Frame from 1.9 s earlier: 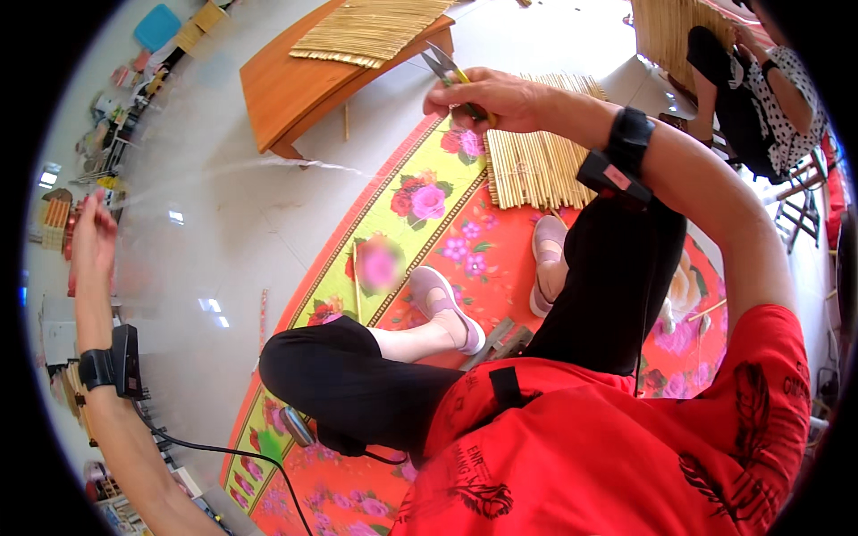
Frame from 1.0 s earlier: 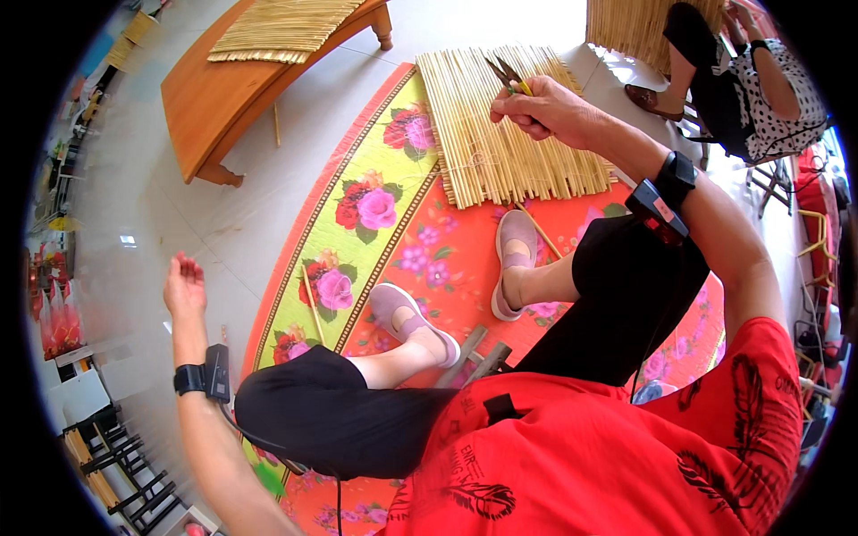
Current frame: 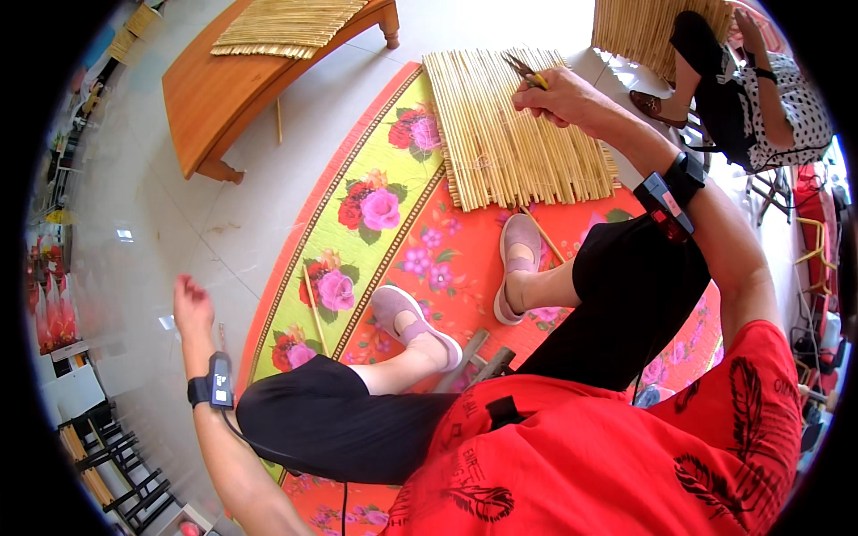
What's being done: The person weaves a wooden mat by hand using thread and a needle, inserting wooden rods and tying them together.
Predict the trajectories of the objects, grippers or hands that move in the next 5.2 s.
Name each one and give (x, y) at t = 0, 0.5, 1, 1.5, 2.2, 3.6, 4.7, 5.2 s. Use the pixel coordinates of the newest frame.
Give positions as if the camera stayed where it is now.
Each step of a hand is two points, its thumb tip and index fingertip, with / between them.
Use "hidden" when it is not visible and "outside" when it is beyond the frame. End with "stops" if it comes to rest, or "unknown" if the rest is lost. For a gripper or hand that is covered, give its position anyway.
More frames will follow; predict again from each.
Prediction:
yellow-handled thread snips: (528, 75) (442, 63) (448, 64) (459, 71) (425, 148) (559, 115) hidden hidden
length of white thread: (469, 158) (404, 118) (415, 118) (410, 113) (381, 122) (285, 159) hidden (485, 61)
left hand: (176, 273)/(181, 271) (380, 129)/(394, 129) (391, 133)/(395, 133) (380, 129)/(391, 133) (368, 129)/(374, 132) (260, 148)/(275, 158) (397, 83)/(410, 62) (498, 56)/(484, 42)
right hand: (514, 101)/(519, 109) (419, 100)/(429, 110) (423, 97)/(432, 112) (435, 105)/(445, 120) (404, 118)/(418, 176) (539, 99)/(547, 128) (553, 83)/(546, 97) (489, 61)/(484, 69)

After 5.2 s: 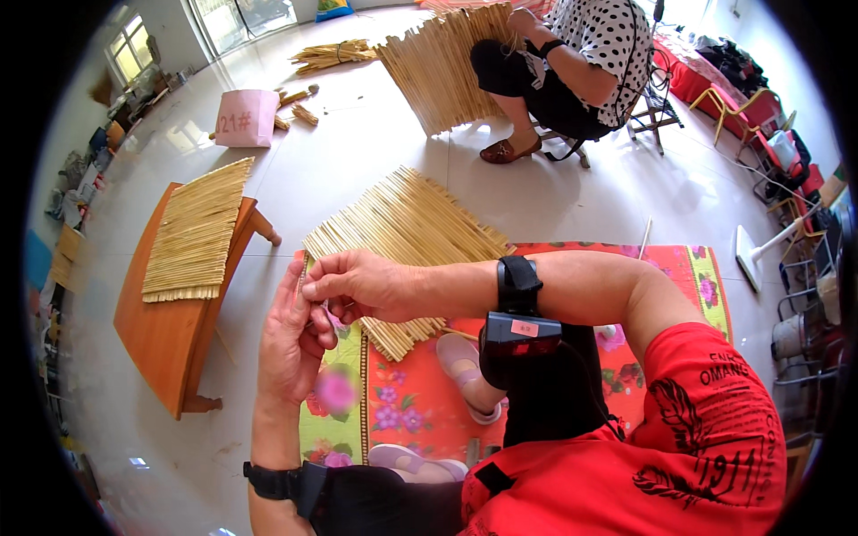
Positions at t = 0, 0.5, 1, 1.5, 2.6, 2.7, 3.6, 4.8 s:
length of white thread: (306, 288) (336, 282) (325, 297) (276, 320) (266, 378) (265, 378) (352, 339) (283, 348)
metal sewing needle: hidden hidden hidden hidden (271, 369) (270, 368) (255, 375) (279, 345)
left hand: (304, 292)/(303, 263) (266, 368)/(270, 370) (230, 434)/(226, 428) (276, 327)/(282, 316) (278, 363)/(280, 365) (276, 366)/(277, 369) (260, 376)/(262, 378) (281, 351)/(286, 351)
right hand: (308, 287)/(310, 293) (404, 178)/(406, 187) (413, 160)/(408, 162) (280, 319)/(282, 320) (254, 495)/(242, 490) (255, 497)/(243, 492) (403, 273)/(397, 240) (269, 331)/(280, 335)

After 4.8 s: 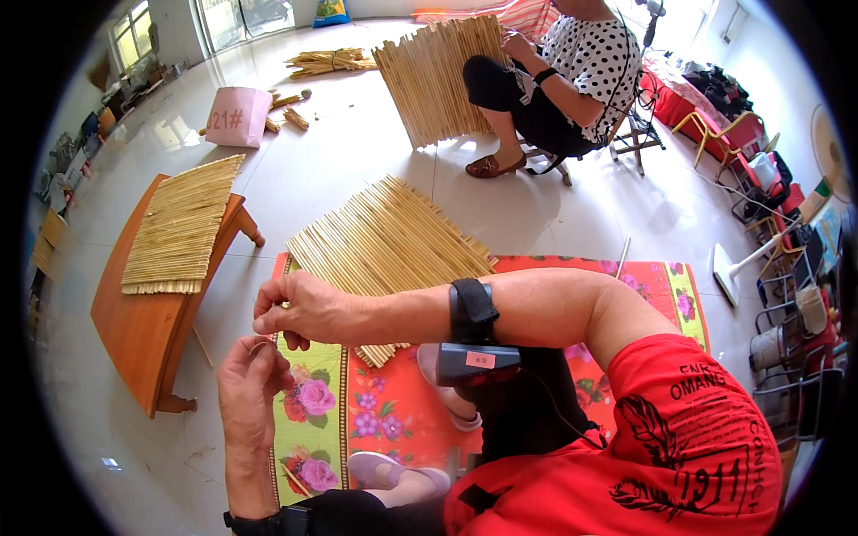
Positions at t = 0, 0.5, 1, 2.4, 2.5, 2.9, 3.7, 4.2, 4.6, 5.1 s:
length of white thread: (269, 342) (272, 341) (269, 334) (324, 272) (340, 294) (275, 333) (257, 344) (284, 334) (276, 333) (242, 358)
metal sewing needle: (265, 339) (266, 263) (279, 229) (331, 173) (335, 169) (236, 308) (375, 228) hidden hidden hidden
left hand: (267, 345)/(272, 346) (270, 368)/(272, 372) (248, 386)/(251, 390) (195, 452)/(190, 449) (198, 429)/(188, 420) (237, 333)/(243, 312) (141, 458)/(144, 454) (252, 341)/(257, 328) (261, 348)/(261, 347) (222, 364)/(224, 368)
right hand: (257, 324)/(267, 329) (268, 272)/(273, 282) (279, 244)/(284, 255) (366, 157)/(366, 166) (341, 184)/(342, 195) (258, 308)/(261, 315) (379, 240)/(390, 245) (289, 316)/(302, 321) (287, 322)/(299, 329) (445, 508)/(393, 520)

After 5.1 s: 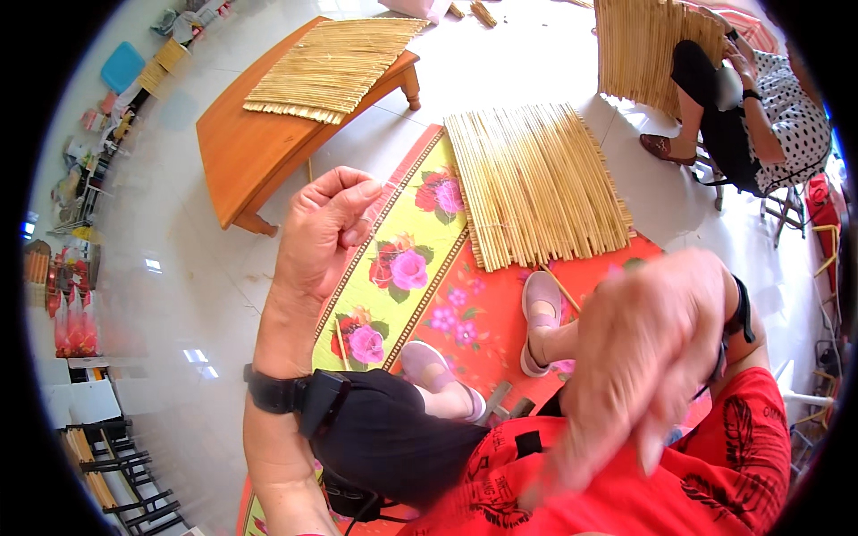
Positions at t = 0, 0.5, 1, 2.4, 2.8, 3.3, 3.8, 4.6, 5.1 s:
length of white thread: (398, 188) (443, 196) (442, 199) (429, 188) (440, 183) (427, 186) (413, 189) (429, 206) (433, 203)
left hand: (371, 184)/(370, 190) (415, 189)/(414, 195) (408, 193)/(409, 197) (422, 190)/(417, 194) (430, 195)/(428, 199) (421, 196)/(418, 203) (406, 194)/(407, 195) (420, 193)/(421, 201) (418, 193)/(418, 201)
right hand: (639, 443)/(553, 441) (476, 185)/(483, 193) (456, 215)/(465, 221) (436, 167)/(449, 175) (436, 152)/(433, 163) (446, 147)/(445, 166) (440, 161)/(438, 181) (453, 207)/(458, 198) (445, 211)/(467, 208)

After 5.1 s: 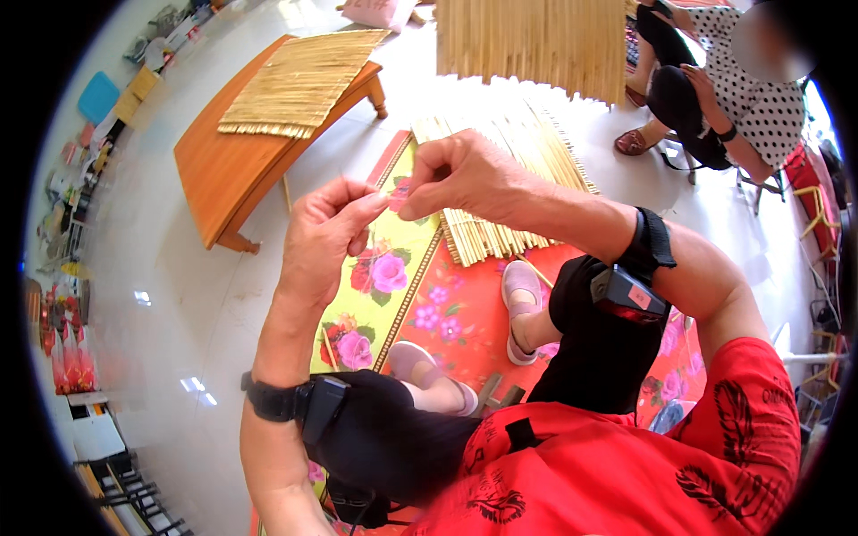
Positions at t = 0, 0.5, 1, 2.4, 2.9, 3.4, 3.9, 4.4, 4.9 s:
length of white thread: (395, 204) (411, 189) hidden hidden (303, 385) (312, 371) (326, 382) (378, 434) (404, 405)
two-layer woven wooden rod mat: (531, 38) (531, 38) (525, 108) (329, 210) (330, 296) (324, 284) (335, 286) (321, 273) (297, 270)
left hand: (381, 197)/(382, 203) (384, 195)/(381, 202) (374, 224)/(370, 215) (243, 328)/(242, 317) (296, 348)/(304, 343) (285, 323)/(300, 321) (315, 347)/(324, 344) (414, 456)/(413, 442) (430, 443)/(431, 433)
right hand: (406, 211)/(427, 205) (448, 176)/(464, 165) (627, 108)/(632, 117) (420, 155)/(455, 144) (369, 260)/(364, 235) (361, 240)/(353, 217) (388, 233)/(378, 219) (380, 223)/(374, 215) (353, 233)/(348, 232)

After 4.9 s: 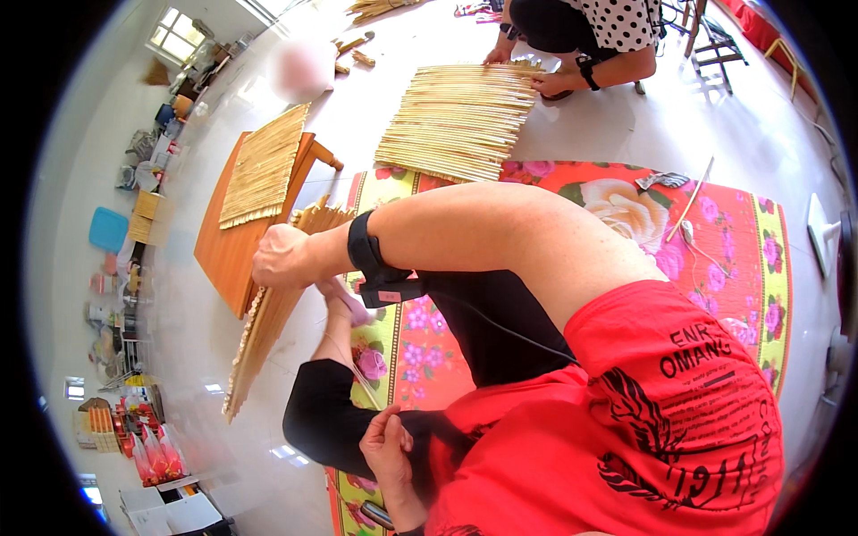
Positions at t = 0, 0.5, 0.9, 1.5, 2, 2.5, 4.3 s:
length of white thread: (365, 386) (378, 361) (385, 370) (391, 395) (411, 364) (398, 363) (485, 327)
two-layer woven wooden rod mat: (272, 308) (295, 317) (323, 305) (361, 319) stops
left hand: (394, 416)/(396, 408) (407, 397)/(413, 390) (418, 402)/(423, 392) (417, 405)/(425, 395) (396, 354)/(390, 333) (423, 365)/(418, 343) (356, 416)/(356, 409)
right hand: (288, 273)/(286, 273) (305, 289)/(304, 290) (335, 288)/(331, 288) (433, 322)/(404, 309) (402, 346)/(403, 351) (424, 337)/(426, 343) (531, 197)/(531, 200)

